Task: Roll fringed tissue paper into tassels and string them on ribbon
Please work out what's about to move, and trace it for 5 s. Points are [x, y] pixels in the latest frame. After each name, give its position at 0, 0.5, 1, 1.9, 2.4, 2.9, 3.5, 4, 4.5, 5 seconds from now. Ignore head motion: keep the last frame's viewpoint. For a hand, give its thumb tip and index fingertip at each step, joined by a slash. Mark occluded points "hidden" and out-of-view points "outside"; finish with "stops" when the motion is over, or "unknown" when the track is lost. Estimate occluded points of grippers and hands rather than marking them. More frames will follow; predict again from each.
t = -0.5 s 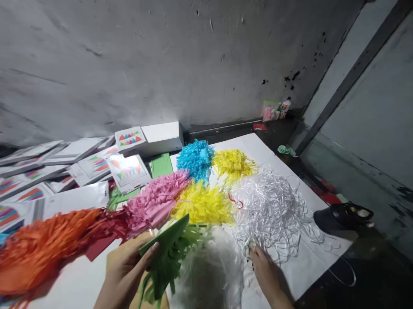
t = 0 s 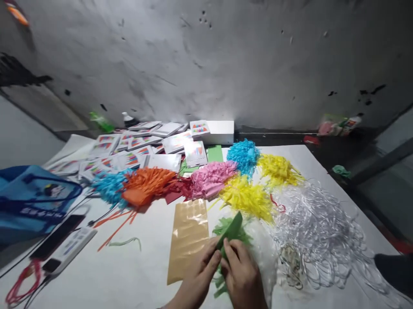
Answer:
green fringed tissue paper stack: [229, 240] [193, 269] [178, 287] [177, 285] [181, 283] [184, 281] [232, 253] [268, 264] [313, 279] [237, 259]
small green fringed tissue paper bundle: hidden hidden hidden hidden hidden hidden [200, 247] [250, 180] [263, 179] [263, 179]
left hand: [219, 249]/[223, 238] [190, 271]/[202, 260] [179, 271]/[186, 286] [176, 276]/[178, 282] [174, 275]/[188, 263] [181, 281]/[185, 279] [174, 244]/[176, 246] [246, 169]/[242, 170] [298, 276]/[303, 243] [214, 268]/[215, 278]
right hand: [224, 262]/[222, 244] [193, 274]/[200, 279] [186, 281]/[177, 278] [185, 271]/[182, 278] [191, 270]/[183, 270] [190, 272]/[186, 274] [258, 262]/[255, 256] unknown

